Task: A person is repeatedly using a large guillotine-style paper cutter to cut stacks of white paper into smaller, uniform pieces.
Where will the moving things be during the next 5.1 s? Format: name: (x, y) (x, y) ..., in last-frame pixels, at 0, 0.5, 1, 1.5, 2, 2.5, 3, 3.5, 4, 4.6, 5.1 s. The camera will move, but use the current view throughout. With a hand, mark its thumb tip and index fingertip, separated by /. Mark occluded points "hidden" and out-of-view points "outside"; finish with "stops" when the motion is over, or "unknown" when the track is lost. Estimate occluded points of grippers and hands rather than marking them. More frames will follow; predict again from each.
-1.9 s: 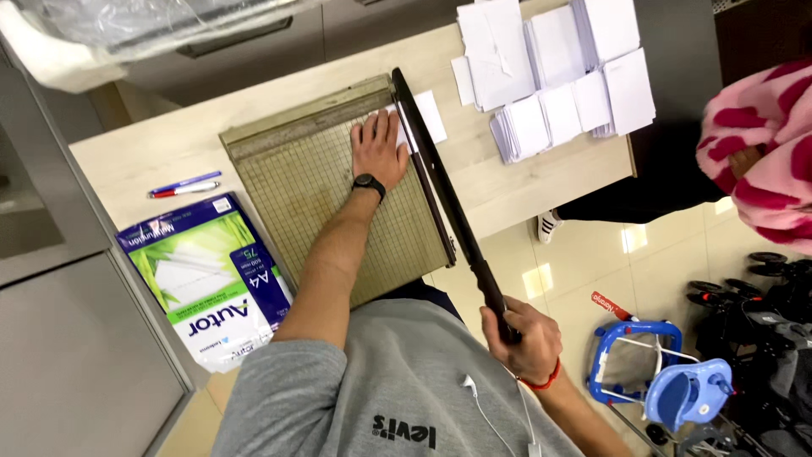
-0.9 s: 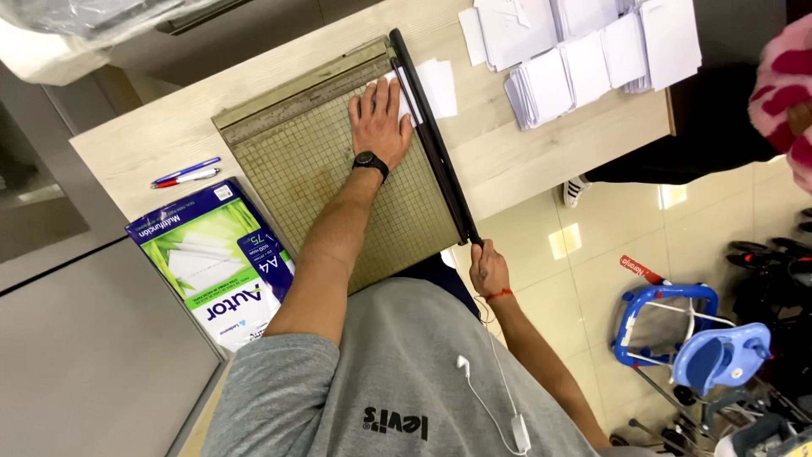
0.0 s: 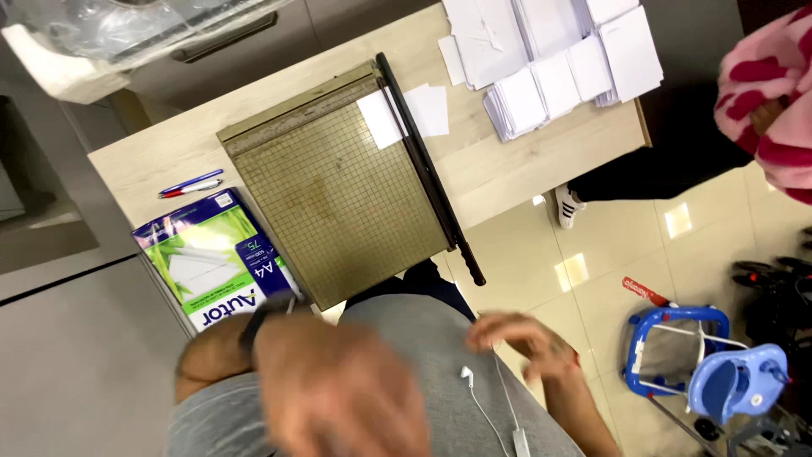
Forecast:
black paper cutter blade arm: (430, 168) (430, 168) (430, 168) (430, 168) (414, 164) (416, 164) (416, 161) (419, 163) (418, 162) outside (366, 72)
left hand: outside/(385, 440) outside outside/(9, 269) (202, 306)/(120, 314) (252, 258)/(217, 230) (322, 210)/(316, 167) (382, 154)/(383, 125) (394, 156)/(386, 129) (395, 149)/(389, 121) (393, 145)/(385, 114) (397, 141)/(379, 112)
right hand: (522, 370)/(479, 344) outside unknown

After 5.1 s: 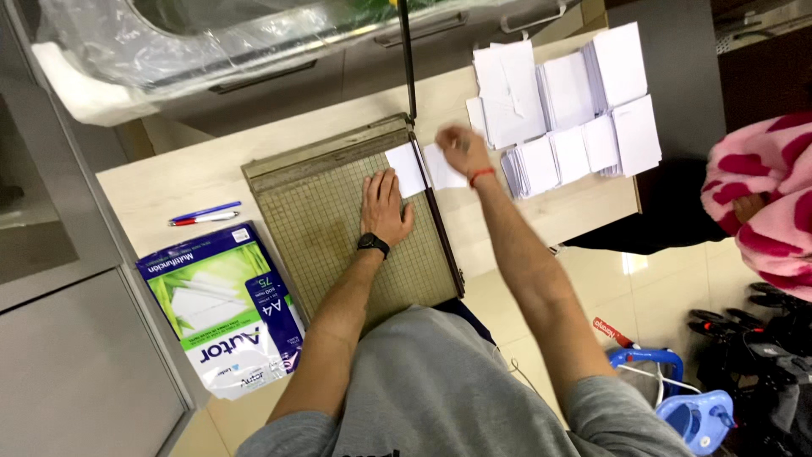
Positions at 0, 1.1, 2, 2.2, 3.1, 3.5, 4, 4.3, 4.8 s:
small white paper stack: (405, 169) (525, 252) (507, 253) (506, 254) (528, 244) (528, 237) (531, 240) (523, 238) (512, 179)
small white paper pieces: (441, 168) (469, 226) (499, 260) (501, 257) (528, 244) (529, 237) (532, 240) (523, 238) (512, 179)
left hand: (412, 202)/(398, 174) (487, 261)/(464, 217) (493, 270)/(493, 247) (495, 273)/(498, 248) (509, 247)/(518, 234) (515, 240)/(519, 226) (512, 240)/(517, 235) (502, 235)/(503, 234) (488, 182)/(480, 174)
right hand: (430, 136)/(436, 131) (531, 255)/(531, 254) (508, 260)/(506, 259) (514, 249)/(501, 260) (524, 244)/(524, 230) (524, 235)/(519, 228) (528, 236)/(525, 232) (520, 231)/(517, 228) (545, 233)/(535, 233)

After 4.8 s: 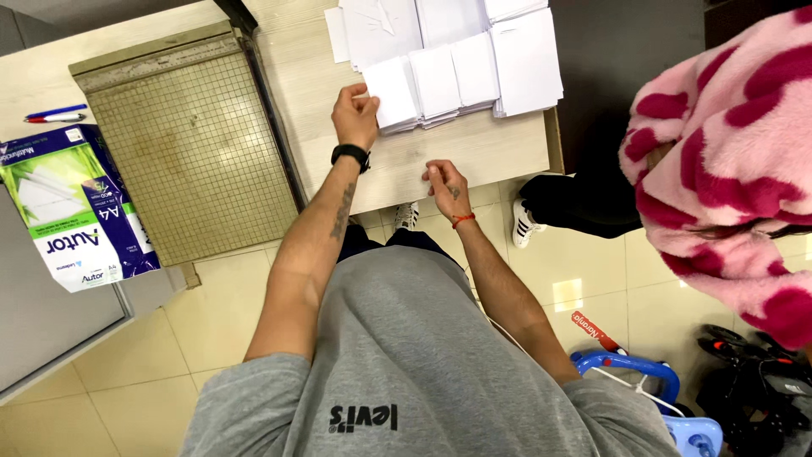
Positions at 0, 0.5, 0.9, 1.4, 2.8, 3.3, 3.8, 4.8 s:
small white paper stack: (390, 91) (388, 91) (410, 96) stops
bunch of white paper sheets: hidden hidden hidden outside outside (392, 101) (370, 119) (404, 95)
left hand: (374, 98)/(365, 88) (380, 97)/(369, 87) (364, 131)/(357, 125) (390, 215)/(387, 205) (411, 156)/(401, 145) (398, 106)/(392, 97) (373, 126)/(369, 120) (404, 105)/(403, 97)
right hand: (432, 165)/(425, 165) (436, 178)/(431, 177) (449, 187)/(444, 194) (480, 173)/(473, 184) outside (486, 55)/(492, 53) outside/(556, 1) (437, 110)/(442, 107)

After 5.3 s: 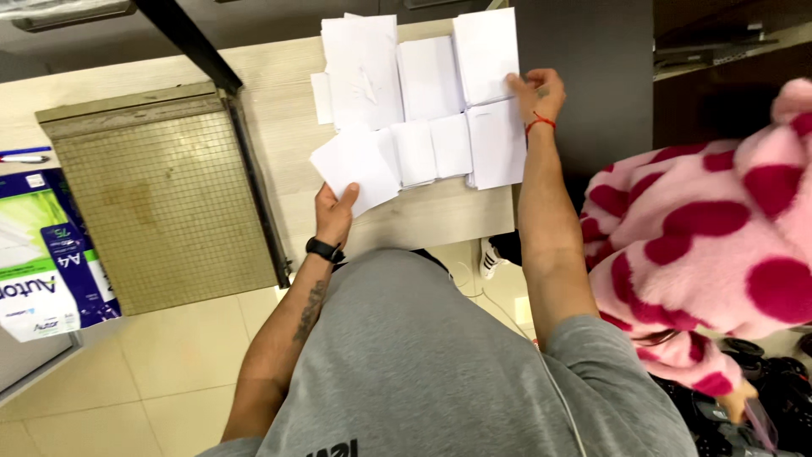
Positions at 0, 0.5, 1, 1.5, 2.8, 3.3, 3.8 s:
bunch of white paper sheets: (354, 170) (349, 171) (350, 168) (363, 161) (365, 224) (357, 230) (276, 242)
left hand: (355, 182)/(351, 171) (351, 183)/(346, 170) (352, 181)/(347, 168) (361, 172)/(358, 164) (340, 230)/(347, 219) (338, 235)/(342, 227) (256, 252)/(244, 242)
right hand: (509, 74)/(523, 76) (512, 71)/(518, 83) (520, 64)/(521, 72) (456, 146)/(457, 145) (387, 225)/(385, 215) (372, 225)/(371, 220) (299, 233)/(301, 227)

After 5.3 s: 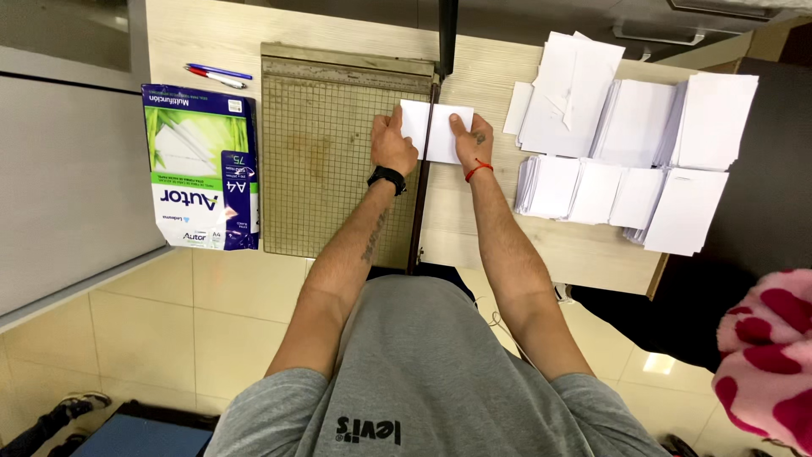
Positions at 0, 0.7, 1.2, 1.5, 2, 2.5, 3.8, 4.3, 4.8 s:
black paper cutter blade arm: (448, 33) (448, 33) (448, 33) (448, 33) (448, 33) (448, 33) (402, 178) (447, 192) (454, 179)
bunch of white paper sheets: (435, 132) (439, 126) (441, 124) (441, 122) (443, 117) (452, 113) (449, 112) (455, 121) (441, 121)
left hand: (407, 138)/(398, 104) (410, 138)/(401, 100) (410, 136)/(404, 95) (416, 132)/(426, 106) (426, 127)/(434, 99) (435, 125)/(442, 95) (430, 124)/(437, 92) (438, 132)/(447, 100) (437, 133)/(447, 102)
right hand: (450, 113)/(453, 117) (454, 104)/(462, 107) (447, 102)/(462, 99) (457, 104)/(462, 107) (471, 191)/(468, 192) (469, 215)/(467, 217) (346, 260)/(371, 260) (405, 313)/(427, 302) (419, 282)/(430, 289)

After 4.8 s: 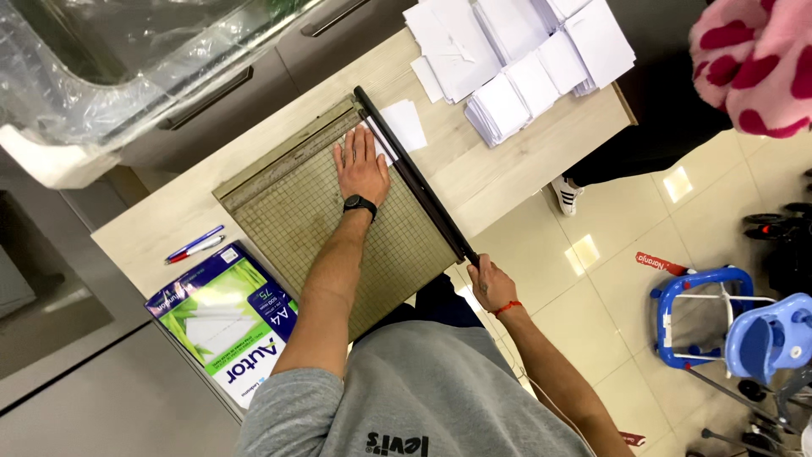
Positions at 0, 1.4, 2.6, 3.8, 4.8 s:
black paper cutter blade arm: (417, 179) (335, 7) (335, 7) hidden hidden
bunch of white paper sheets: (377, 141) (370, 127) (506, 189) (503, 190) (496, 180)
small white paper pieces: (405, 126) (405, 126) (441, 184) (458, 199) (488, 179)
left hand: (382, 151)/(369, 125) (374, 149)/(360, 122) (475, 225)/(458, 187) (473, 215)/(476, 206) (481, 194)/(477, 186)

